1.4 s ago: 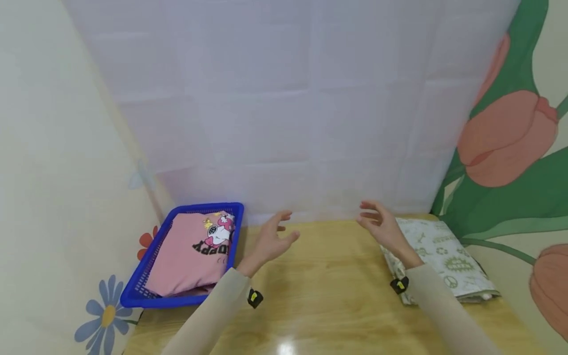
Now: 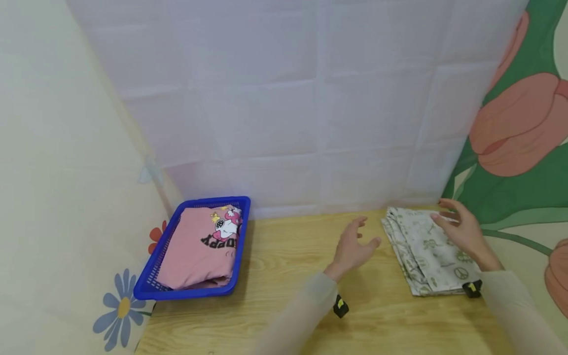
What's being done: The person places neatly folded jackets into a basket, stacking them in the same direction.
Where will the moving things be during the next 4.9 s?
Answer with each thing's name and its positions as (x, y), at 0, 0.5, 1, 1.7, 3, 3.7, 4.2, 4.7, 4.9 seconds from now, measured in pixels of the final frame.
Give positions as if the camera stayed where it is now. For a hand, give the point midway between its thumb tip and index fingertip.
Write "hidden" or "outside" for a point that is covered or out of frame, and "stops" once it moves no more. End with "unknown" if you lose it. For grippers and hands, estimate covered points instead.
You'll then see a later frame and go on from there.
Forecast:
folded white jacket with green print: (434, 249) (434, 249) (434, 249) (438, 249) (435, 254) (427, 252) (411, 252) (397, 244) (392, 242)
left hand: (365, 227) (378, 238) (389, 245) (405, 249) (403, 252) (390, 249) (376, 248) (366, 235) (360, 233)
right hand: (427, 207) (444, 215) (458, 228) (461, 242) (453, 243) (441, 237) (424, 240) (413, 233) (409, 230)

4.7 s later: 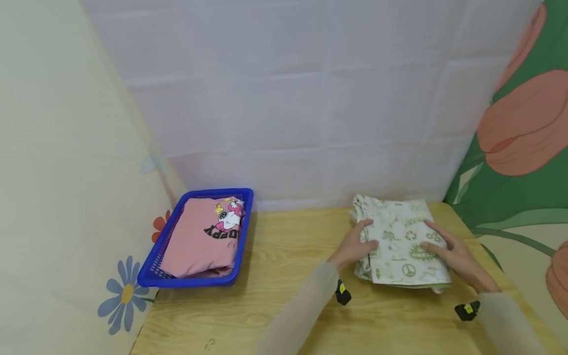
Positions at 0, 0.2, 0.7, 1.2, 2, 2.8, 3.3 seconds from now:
folded white jacket with green print: (400, 241) (395, 238) (380, 235) (362, 228) (331, 219) (301, 208) (277, 201)
left hand: (368, 231) (362, 229) (342, 224) (324, 219) (292, 211) (262, 200) (236, 191)
right hand: (415, 231) (411, 228) (397, 224) (380, 216) (347, 204) (317, 193) (294, 186)

